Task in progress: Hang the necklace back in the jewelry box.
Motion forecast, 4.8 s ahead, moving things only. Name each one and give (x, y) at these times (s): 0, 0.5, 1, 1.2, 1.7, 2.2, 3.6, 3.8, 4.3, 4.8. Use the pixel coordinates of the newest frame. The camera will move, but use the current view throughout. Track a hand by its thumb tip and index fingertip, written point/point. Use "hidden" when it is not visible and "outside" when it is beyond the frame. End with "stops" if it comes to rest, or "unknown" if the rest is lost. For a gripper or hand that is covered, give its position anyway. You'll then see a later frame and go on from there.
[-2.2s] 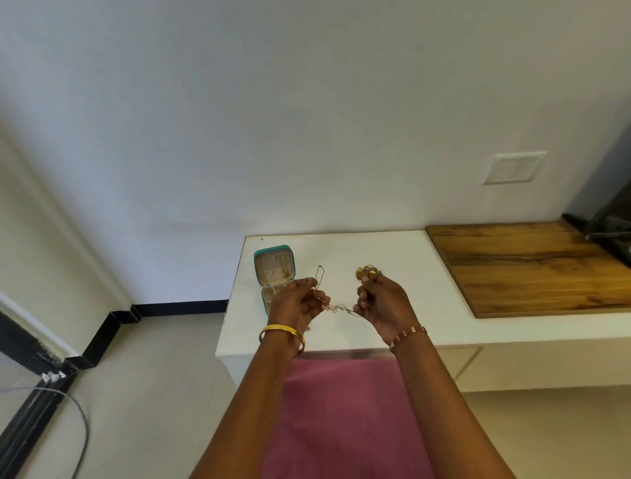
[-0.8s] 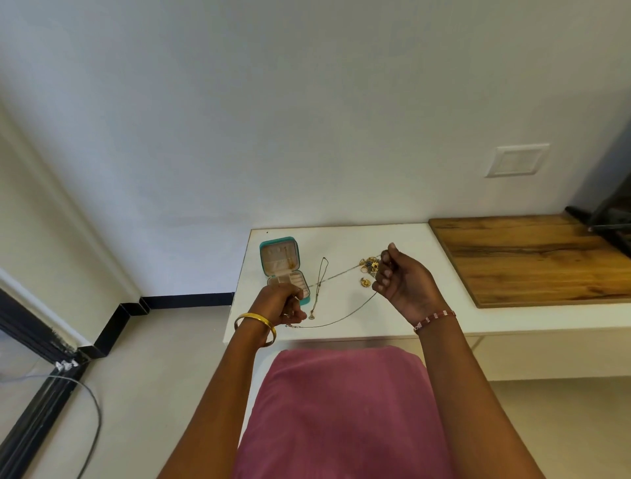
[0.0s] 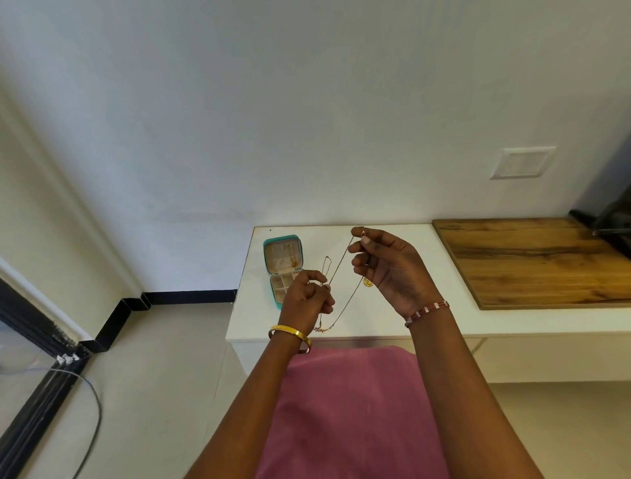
thin gold necklace with small charms: (337, 296) (345, 294) (341, 291) (338, 305) (331, 308) (340, 312) (333, 295) (333, 298) (322, 302) (301, 279)
left hand: (323, 285)/(328, 280) (333, 294)/(349, 288) (335, 289)/(347, 298) (330, 282)/(341, 290) (327, 271)/(337, 277) (324, 275)/(335, 278) (310, 264)/(319, 272) (315, 268)/(327, 271) (300, 273)/(309, 274) (279, 264)/(284, 266)
right hand: (360, 242)/(350, 234) (358, 233)/(341, 224) (352, 254)/(350, 230) (354, 272)/(350, 248) (337, 279)/(326, 275) (335, 283)/(337, 287) (351, 249)/(360, 271) (346, 257)/(338, 264) (331, 273)/(327, 276) (309, 257)/(308, 258)

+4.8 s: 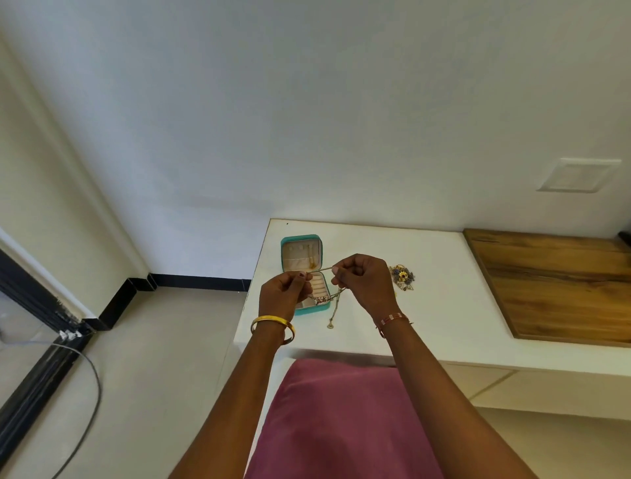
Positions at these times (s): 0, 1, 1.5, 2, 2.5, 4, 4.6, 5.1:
thin gold necklace with small charms: (324, 292) (300, 259) (298, 259) (301, 261) stops
thin chain necklace with pendant: (335, 306) (335, 306) (335, 306) (335, 306) (335, 306) (335, 306) (347, 272) (347, 282)
left hand: (301, 273)/(306, 276) (289, 254)/(284, 256) (292, 254)/(273, 242) (288, 258)/(278, 248) (287, 259)/(278, 248) (368, 293)/(374, 286) (341, 302)/(349, 290) (340, 317)/(347, 309)
right hand: (336, 269)/(335, 270) (306, 241)/(312, 243) (299, 241)/(305, 243) (304, 247)/(308, 248) (309, 254)/(313, 250) (410, 286)/(409, 282) (354, 290)/(349, 282) (368, 305)/(358, 287)

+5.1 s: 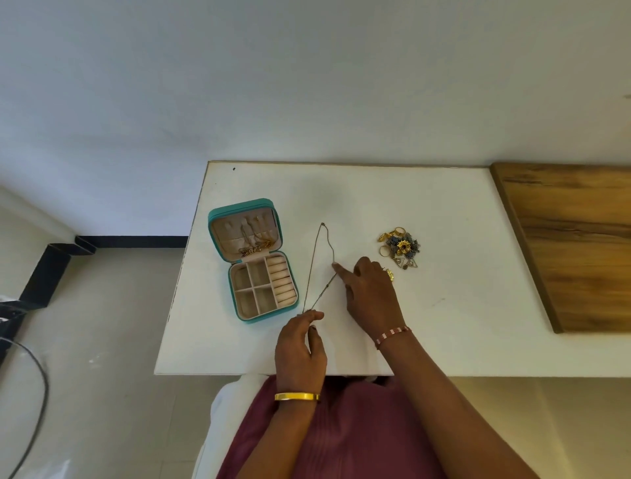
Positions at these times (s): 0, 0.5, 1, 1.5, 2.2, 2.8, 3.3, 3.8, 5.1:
thin chain necklace with pendant: (320, 272) (321, 276) (319, 277) (322, 292) outside hidden hidden hidden hidden
left hand: (311, 326)/(321, 312) (303, 327)/(312, 310) (305, 333)/(312, 310) (310, 318)/(316, 294) (296, 331)/(330, 348) (398, 440)/outside (345, 427)/(377, 453) (329, 417)/(346, 402) outside
right hand: (353, 295)/(338, 269) (353, 302)/(344, 292) (339, 310)/(338, 295) (343, 272)/(334, 277) (388, 337)/(371, 333) (410, 445)/(393, 411) outside unknown

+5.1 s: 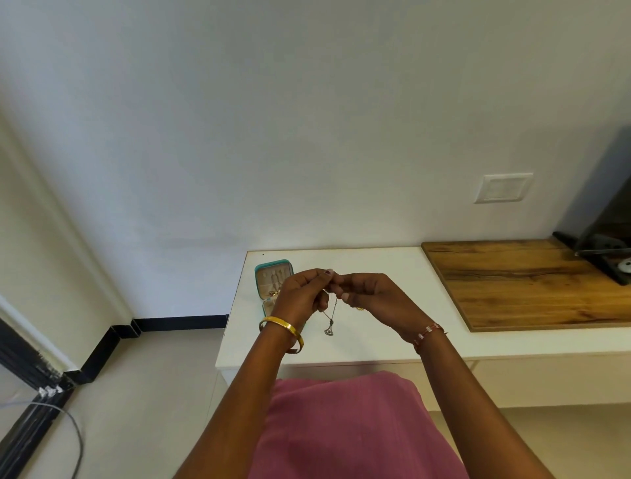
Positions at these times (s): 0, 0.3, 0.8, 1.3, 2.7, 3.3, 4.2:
thin chain necklace with pendant: (330, 312) (341, 313) (354, 315) (336, 303) (306, 310) (286, 297) (272, 293)
left hand: (329, 271)/(343, 278) (326, 274)/(339, 278) (324, 274)/(327, 270) (312, 267)/(316, 288) (291, 292)/(297, 294) (271, 285)/(271, 284) (260, 281)/(247, 271)
right hand: (342, 294)/(330, 278) (339, 293)/(333, 289) (334, 280)/(331, 290) (335, 283)/(338, 297) (314, 289)/(313, 292) (284, 275)/(285, 277) (266, 279)/(270, 273)

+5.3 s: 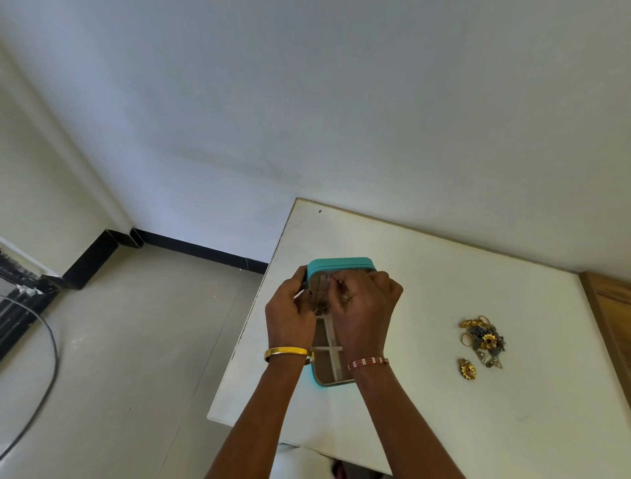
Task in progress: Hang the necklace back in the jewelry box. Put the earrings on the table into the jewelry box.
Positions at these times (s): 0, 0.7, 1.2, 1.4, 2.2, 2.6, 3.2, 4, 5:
thin chain necklace with pendant: (321, 294) (319, 296) (327, 298) (327, 299) (383, 303) stops
teal jewelry box: (337, 320) (345, 321) (342, 321) (343, 321) (342, 321) (360, 324) (399, 323) stops
round gold earring: (467, 369) (467, 369) (467, 369) (467, 369) (467, 369) (467, 369) (467, 369) (463, 370) (408, 417)
left hand: (315, 292)/(303, 267) (316, 293)/(304, 270) (314, 292)/(303, 267) (314, 293)/(303, 268) (310, 321)/(297, 295) (331, 348)/(329, 325) (350, 364)/(348, 340) (400, 407)/(413, 402) (393, 402)/(394, 394)
right hand: (330, 275)/(337, 278) (320, 273)/(327, 273) (336, 277)/(343, 275) (335, 280)/(342, 276) (368, 336)/(371, 324) (391, 357)/(392, 343) (452, 373)/(454, 367) (466, 377)/(472, 373) (419, 412)/(416, 416)

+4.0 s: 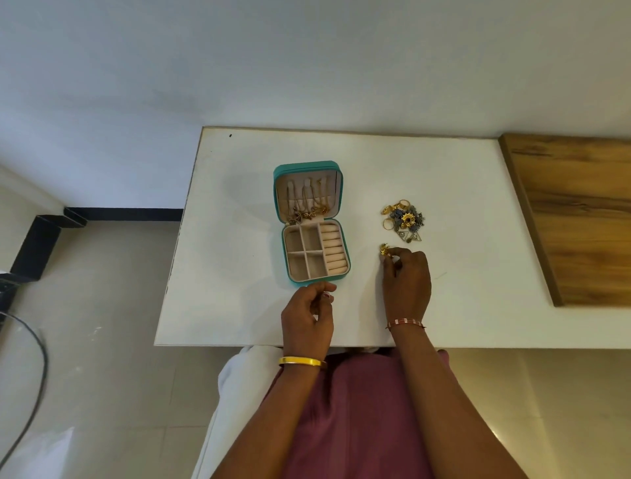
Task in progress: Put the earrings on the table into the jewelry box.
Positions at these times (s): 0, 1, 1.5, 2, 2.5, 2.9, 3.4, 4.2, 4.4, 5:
round gold earring: (385, 251) (329, 299) (320, 295) (321, 298) (318, 283) (296, 267) stops
round gold earring: (408, 219) (408, 219) (408, 219) (408, 219) (408, 219) (408, 219) (408, 219) (405, 227) (401, 239) (391, 245)
left hand: (324, 293)/(334, 286) (316, 290)/(319, 285) (316, 292)/(314, 281) (314, 294)/(312, 275) (285, 281)/(291, 274) (273, 282)/(278, 273) (305, 284)/(315, 274) (378, 263)/(391, 255) (378, 268)/(391, 260) (368, 263)/(379, 259)
right hand: (388, 256)/(395, 252) (338, 292)/(332, 295) (323, 296)/(321, 290) (324, 297)/(321, 293) (318, 277)/(319, 277) (296, 259)/(302, 257) (361, 253)/(359, 249) (408, 229)/(410, 216) (399, 240)/(404, 229) (388, 243)/(394, 241)

